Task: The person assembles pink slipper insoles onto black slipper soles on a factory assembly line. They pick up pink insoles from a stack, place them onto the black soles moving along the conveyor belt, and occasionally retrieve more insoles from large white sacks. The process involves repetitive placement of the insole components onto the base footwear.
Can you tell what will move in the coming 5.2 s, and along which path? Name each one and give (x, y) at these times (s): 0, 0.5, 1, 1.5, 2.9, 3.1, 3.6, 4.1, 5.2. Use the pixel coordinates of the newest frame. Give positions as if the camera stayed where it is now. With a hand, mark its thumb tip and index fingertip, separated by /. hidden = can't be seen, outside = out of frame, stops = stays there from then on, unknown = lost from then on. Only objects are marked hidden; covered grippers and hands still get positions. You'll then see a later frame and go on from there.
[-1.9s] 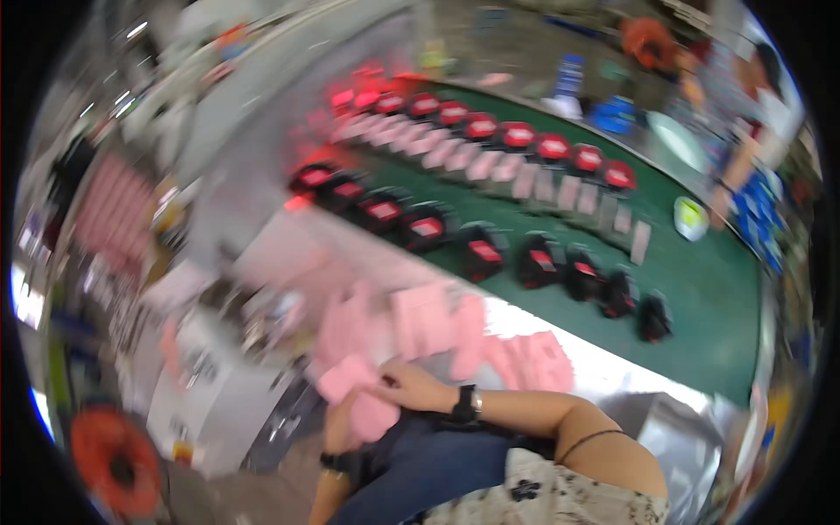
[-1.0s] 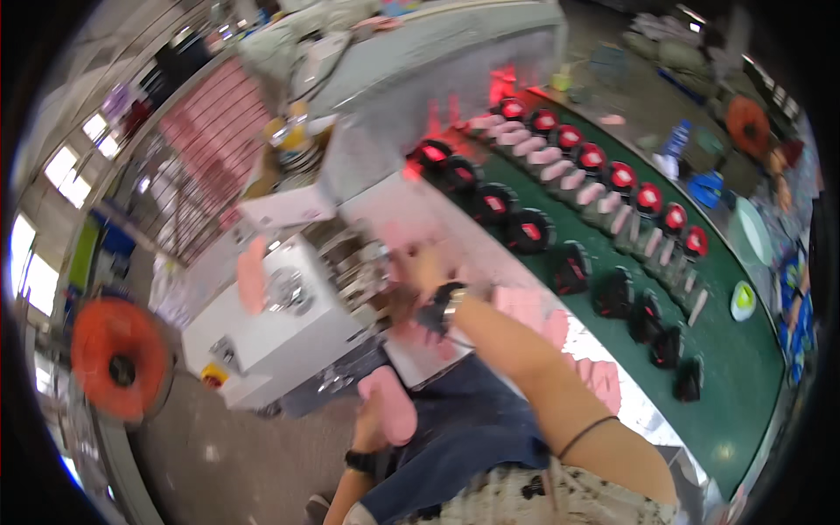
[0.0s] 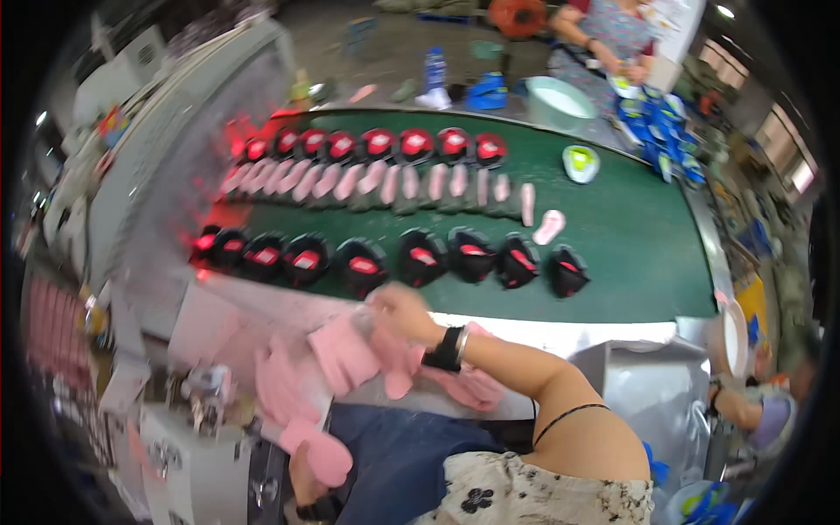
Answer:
pink insole: (316, 450) (285, 401) (233, 366) (312, 254) (584, 240) stops
pink insole: hidden (298, 470) (319, 480) (308, 476) (295, 405) (313, 401) (305, 350) (270, 341) (411, 279)
thick stack of pink insoles: (282, 383) (282, 383) (282, 383) (282, 383) (282, 383) (282, 383) (298, 393) (299, 385) (290, 370)
left hand: (303, 442)/(313, 439) (267, 460)/(289, 443) (291, 472)/(309, 459) (315, 469)/(314, 469) (289, 398)/(281, 391) (274, 399)/(273, 389) (329, 418)/(276, 391) (335, 405)/(273, 397) (308, 391)/(268, 370)
right hand: (377, 307)/(377, 305) (284, 399)/(285, 389) (237, 357)/(234, 342) (311, 283)/(322, 270) (304, 416)/(305, 406) (321, 401)/(322, 398) (310, 348)/(318, 344) (265, 333)/(270, 333) (419, 274)/(414, 272)

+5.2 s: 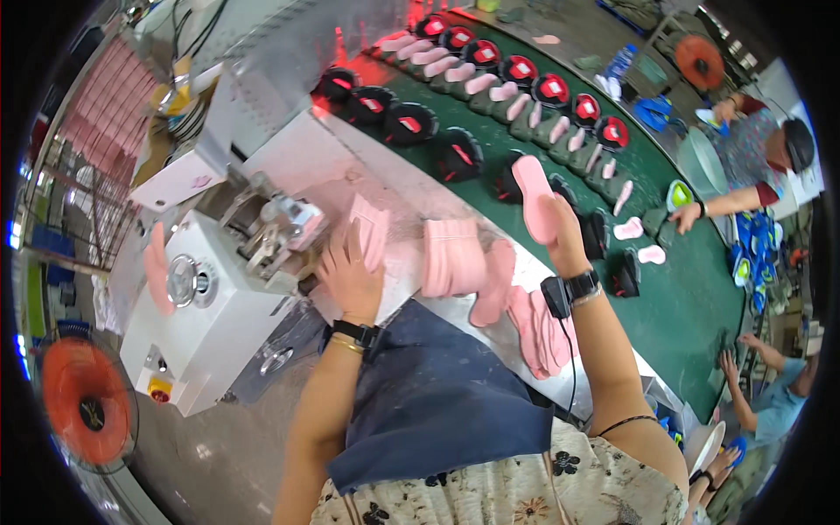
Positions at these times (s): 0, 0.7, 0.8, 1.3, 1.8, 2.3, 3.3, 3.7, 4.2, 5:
pink insole: (535, 199) (535, 272) (539, 267) (508, 292) (520, 298) (540, 293) (553, 306) (520, 299) (545, 296) (533, 269)
small stack of pink insoles: (493, 282) (493, 282) (493, 282) (493, 282) (493, 282) (493, 282) (493, 282) (493, 282) (493, 282) (511, 293)
thick stack of pink insoles: (366, 234) (390, 258) stops
left hand: (379, 261)/(351, 223) (474, 325)/(458, 304) (481, 323)/(463, 301) (470, 310)/(470, 308) (495, 304)/(488, 307) (497, 312)/(488, 301) (498, 322)/(495, 308) (516, 319)/(510, 307) (492, 328)/(477, 316) (502, 313)/(496, 308)
right hand: (547, 199)/(541, 195) (540, 276)/(540, 269) (546, 277)/(548, 269) (532, 289)/(530, 280) (530, 298)/(527, 293) (548, 299)/(547, 290) (564, 305)/(561, 296) (536, 302)/(527, 291) (555, 292)/(547, 288) (539, 262)/(533, 263)

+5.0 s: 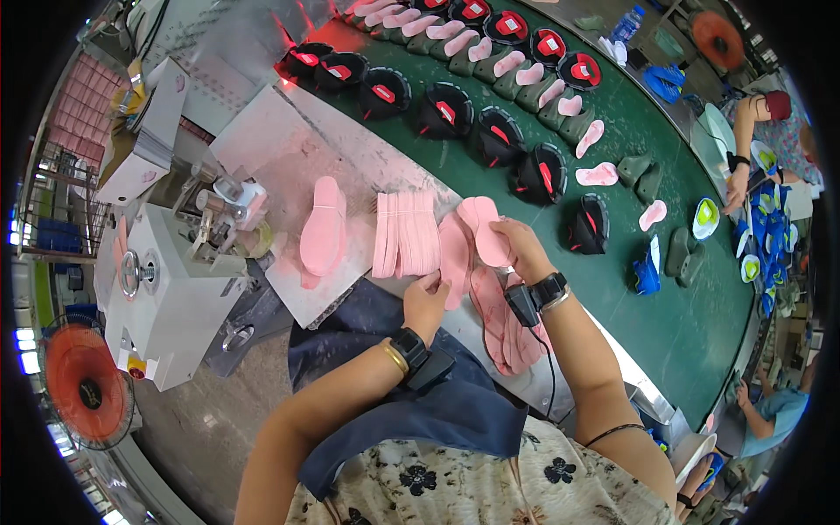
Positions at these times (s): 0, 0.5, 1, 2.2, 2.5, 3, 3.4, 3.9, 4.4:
pink insole: (487, 231) (494, 252) hidden hidden hidden hidden hidden hidden hidden
small stack of pink insoles: (454, 259) (462, 281) (448, 361) (454, 276) (451, 257) (328, 278) (317, 281) (331, 292) (339, 270)
thick stack of pink insoles: (323, 227) (323, 227) (323, 227) (323, 227) (323, 227) (325, 235) (323, 246) (318, 234) (312, 252)
left hand: (450, 280)/(447, 275) (466, 290)/(467, 281) (438, 289)/(463, 281) (289, 296)/(294, 286) (292, 292)/(296, 279) (312, 239)/(310, 221) (321, 230)/(326, 215) (309, 219)/(307, 207) (311, 207)/(316, 199)
right hand: (493, 223)/(488, 224) (505, 243)/(497, 243) (483, 272)/(452, 271) (474, 268)/(499, 245) (489, 262)/(503, 229) (393, 264)/(414, 240) (359, 310)/(353, 277) (321, 279)/(322, 259) (328, 261)/(345, 245)

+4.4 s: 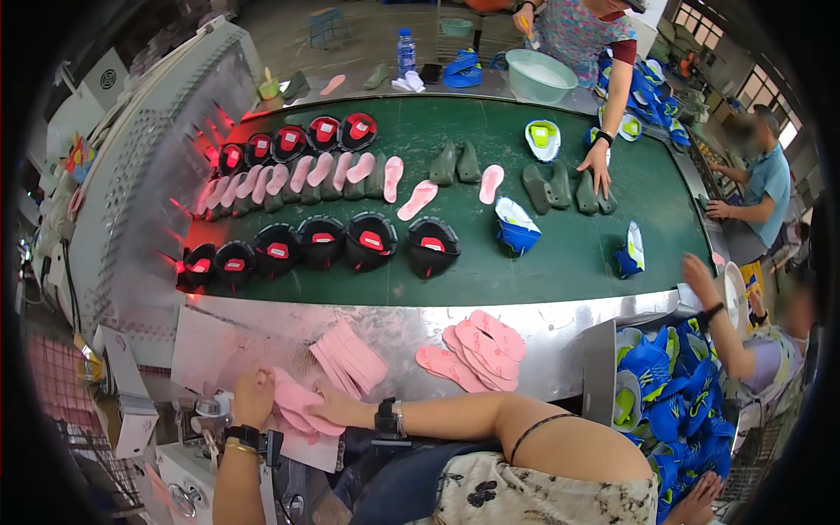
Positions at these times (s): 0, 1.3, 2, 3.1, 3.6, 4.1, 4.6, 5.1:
thick stack of pink insoles: (291, 409) (288, 397) (294, 386) (294, 418) (297, 492) outside hidden hidden
tied bundle of pink insoles: (348, 360) (348, 360) (348, 360) (348, 360) (345, 350) (357, 350) (318, 308) hidden
left hand: (268, 381)/(267, 373) (305, 405)/(291, 378) (299, 407)/(284, 390) (275, 422)/(281, 400) (296, 522)/(259, 503) (179, 515)/(177, 489) outside unknown
right hand: (305, 409)/(310, 391) (310, 396)/(302, 378) (298, 381)/(298, 370) (309, 387)/(309, 349) (340, 372)/(350, 327) (352, 375)/(366, 333) (315, 312)/(344, 256) unknown

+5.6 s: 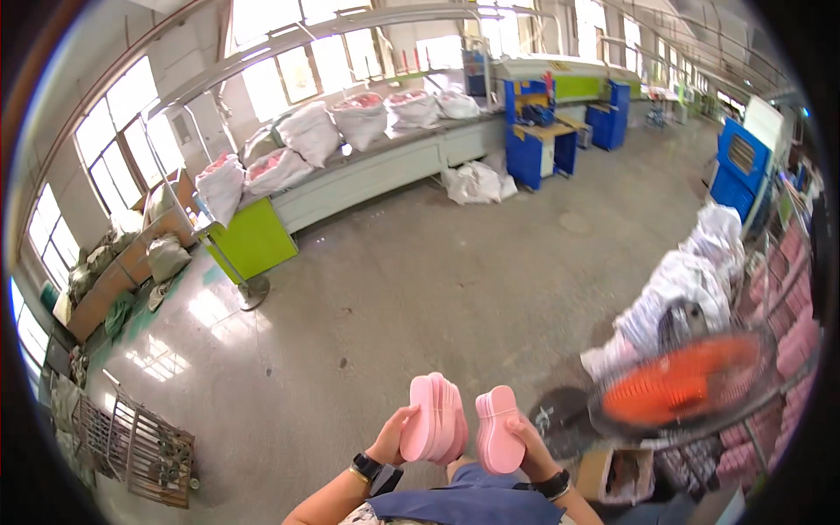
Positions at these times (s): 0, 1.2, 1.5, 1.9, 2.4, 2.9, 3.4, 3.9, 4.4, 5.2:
thick stack of pink insoles: (433, 419) (390, 139) (386, 122) (404, 94) hidden hidden hidden hidden hidden hidden
tied bundle of pink insoles: (499, 428) (405, 143) (397, 120) (418, 96) hidden hidden hidden hidden hidden hidden
left hand: (416, 409)/(438, 413) (388, 133)/(394, 137) (385, 117)/(390, 121) (410, 90)/(411, 94) (358, 81)/(360, 84) (302, 122)/(300, 125) (300, 128)/(299, 126) (292, 136)/(290, 135) (289, 138)/(289, 134) (286, 142)/(285, 140)
right hand: (511, 424)/(498, 409) (408, 138)/(405, 141) (398, 115)/(396, 119) (421, 90)/(421, 94) (398, 84)/(400, 84) (303, 115)/(300, 116) (294, 132)/(284, 128) stops

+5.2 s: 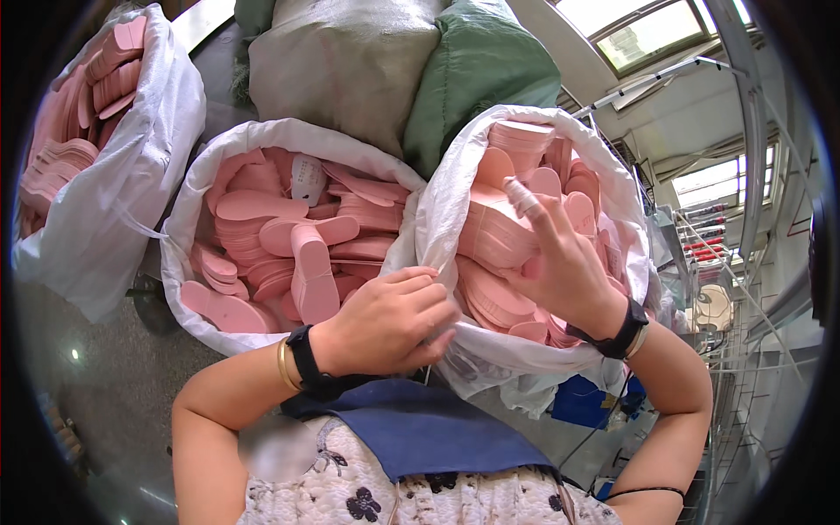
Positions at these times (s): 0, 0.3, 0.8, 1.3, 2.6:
tied bundle of pink insoles: (496, 228) (511, 179) (376, 205) (470, 360) (425, 386)
left hand: (443, 330)/(449, 303) (489, 235)/(502, 156) (467, 279)/(478, 247) (450, 410)/(486, 331) (397, 418)/(432, 351)
right hand: (516, 267)/(515, 195) (514, 208)/(520, 135) (508, 352)/(509, 305) (509, 347)/(508, 289) (511, 302)/(499, 251)

